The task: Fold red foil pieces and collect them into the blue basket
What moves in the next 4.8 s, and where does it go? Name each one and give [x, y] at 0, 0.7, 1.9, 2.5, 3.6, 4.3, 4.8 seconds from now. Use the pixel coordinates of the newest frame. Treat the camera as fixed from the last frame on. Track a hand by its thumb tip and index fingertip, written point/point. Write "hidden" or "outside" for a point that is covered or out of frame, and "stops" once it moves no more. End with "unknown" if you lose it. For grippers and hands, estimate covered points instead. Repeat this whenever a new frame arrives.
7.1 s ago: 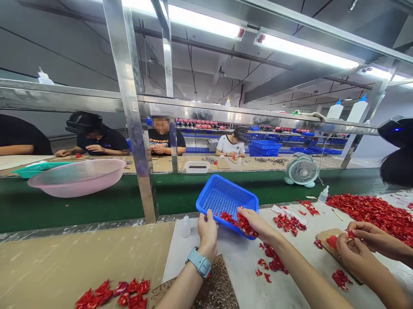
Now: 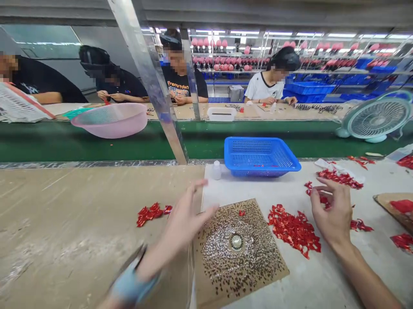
small clear glue bottle: [216, 170] [224, 191] [240, 232] [235, 232] [225, 236] [214, 176] [214, 164]
left hand: [215, 200]/[208, 183] [217, 199]/[222, 184] [209, 242]/[236, 228] [204, 242]/[233, 229] [223, 243]/[228, 226] [224, 183]/[219, 177] [221, 164]/[218, 159]
right hand: [315, 191]/[317, 180] [306, 195]/[304, 187] [303, 198]/[300, 188] [303, 196]/[300, 188] [303, 197]/[298, 187] [302, 194]/[300, 187] [287, 228]/[280, 215]

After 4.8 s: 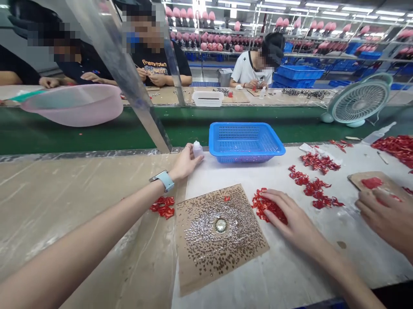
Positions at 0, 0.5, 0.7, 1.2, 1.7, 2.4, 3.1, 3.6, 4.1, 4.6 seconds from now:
left hand: [205, 151]/[202, 146] [127, 182]/[128, 172] [133, 211]/[126, 198] [96, 276]/[84, 242] unknown
right hand: [268, 210]/[261, 198] [255, 211]/[250, 208] [260, 209]/[257, 204] [163, 220]/[155, 210] unknown

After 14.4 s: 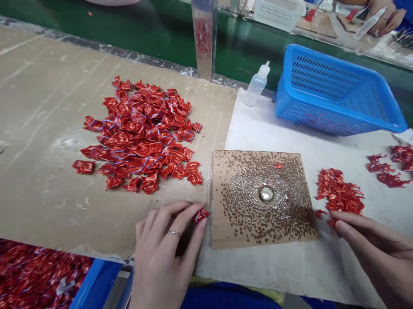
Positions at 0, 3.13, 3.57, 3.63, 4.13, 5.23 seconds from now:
red foil piece with blue stripe: [201, 215] hidden [236, 219] [245, 219] [272, 224] [346, 206]
small red foil piece: hidden [293, 197] [304, 208] [310, 211] [289, 225] [358, 203]

